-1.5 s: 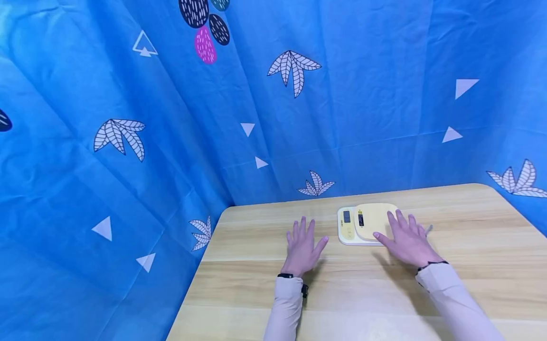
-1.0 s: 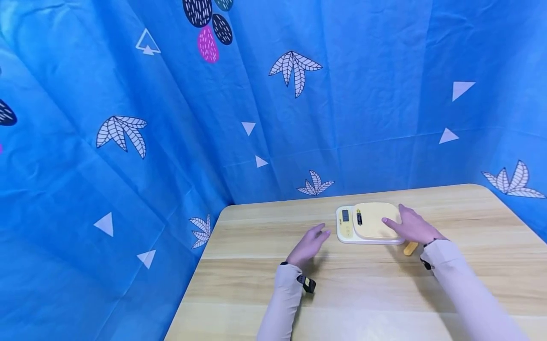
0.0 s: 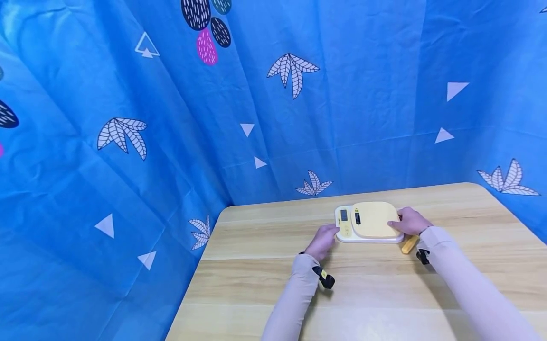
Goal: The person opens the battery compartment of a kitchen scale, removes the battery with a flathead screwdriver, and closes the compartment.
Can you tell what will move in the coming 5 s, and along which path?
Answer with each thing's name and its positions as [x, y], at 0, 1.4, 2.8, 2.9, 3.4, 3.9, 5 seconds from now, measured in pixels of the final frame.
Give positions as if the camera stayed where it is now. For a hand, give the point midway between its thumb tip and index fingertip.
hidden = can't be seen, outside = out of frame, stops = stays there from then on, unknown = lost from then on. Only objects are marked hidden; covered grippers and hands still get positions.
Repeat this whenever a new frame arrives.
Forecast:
cream and white kitchen scale: [368, 223] [358, 247] [352, 254] [350, 255] [348, 261] stops
left hand: [338, 228] [317, 250] [323, 256] [322, 258] [323, 277] [327, 283] [330, 281]
right hand: [389, 226] [377, 235] [376, 249] [373, 247] [366, 244] [363, 238] [358, 234]

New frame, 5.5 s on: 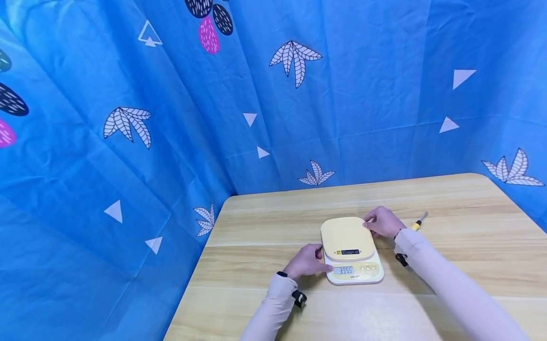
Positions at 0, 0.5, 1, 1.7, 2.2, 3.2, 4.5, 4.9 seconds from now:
cream and white kitchen scale: [351, 249] [351, 249] [351, 250] [351, 248] [350, 249] [349, 245] [345, 231] [344, 228]
left hand: [326, 266] [327, 244] [323, 247] [324, 239] [322, 241] [322, 238] [316, 223] [315, 226]
right hand: [361, 225] [366, 237] [366, 238] [366, 237] [368, 240] [369, 241] [368, 226] [367, 232]

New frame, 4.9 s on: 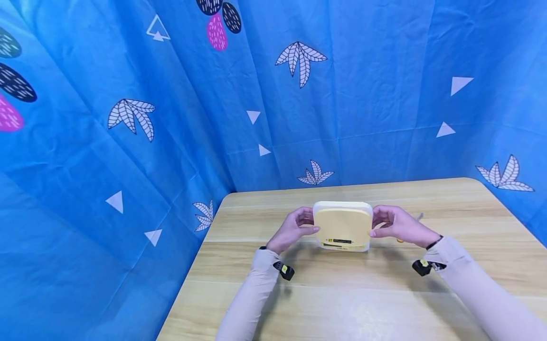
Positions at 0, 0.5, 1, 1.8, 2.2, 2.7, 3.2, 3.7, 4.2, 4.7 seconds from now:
cream and white kitchen scale: [344, 225] [344, 231] [344, 240] [344, 249] stops
left hand: [315, 223] [317, 237] [316, 249] [314, 258] [314, 261] [316, 258] [315, 246] [308, 230] [316, 222] [322, 223]
right hand: [367, 230] [369, 239] [372, 248] [373, 261] [371, 264] [369, 267] [366, 255] [375, 258] [373, 263] [370, 268]

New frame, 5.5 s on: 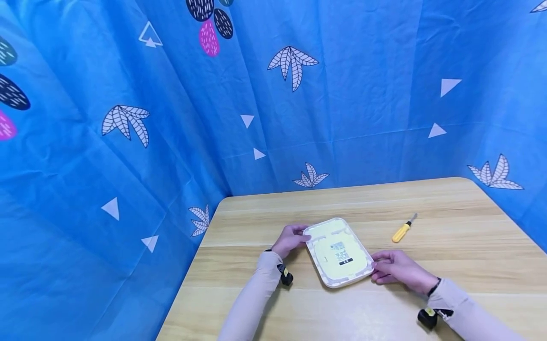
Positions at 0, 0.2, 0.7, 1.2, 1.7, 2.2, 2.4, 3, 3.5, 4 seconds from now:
small white battery cover: [329, 257] [330, 259] [333, 261] [338, 263] [343, 264] stops
left hand: [308, 235] [306, 238] [303, 247] [303, 255] [307, 260] [308, 263] [309, 262] [302, 249] stops
right hand: [370, 265] [371, 261] [370, 253] [368, 244] [364, 238] [361, 236] stops

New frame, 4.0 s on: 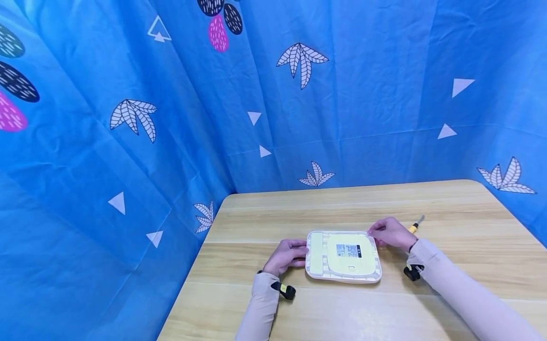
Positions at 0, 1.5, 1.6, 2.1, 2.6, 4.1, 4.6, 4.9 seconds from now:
small white battery cover: [350, 264] hidden hidden hidden hidden [354, 259] [360, 257] [369, 253]
right hand: [367, 235] [353, 269] [353, 269] [354, 267] [355, 269] [352, 262] [355, 257] [367, 253]

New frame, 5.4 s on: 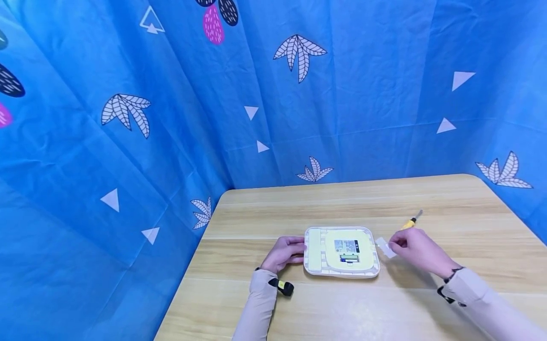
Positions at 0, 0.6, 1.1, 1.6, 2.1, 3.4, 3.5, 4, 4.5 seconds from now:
small white battery cover: [385, 247] [399, 263] [402, 271] stops
right hand: [387, 249] [403, 264] [409, 276] [408, 279] [407, 280] [416, 234] [413, 233] [408, 230] [401, 234]

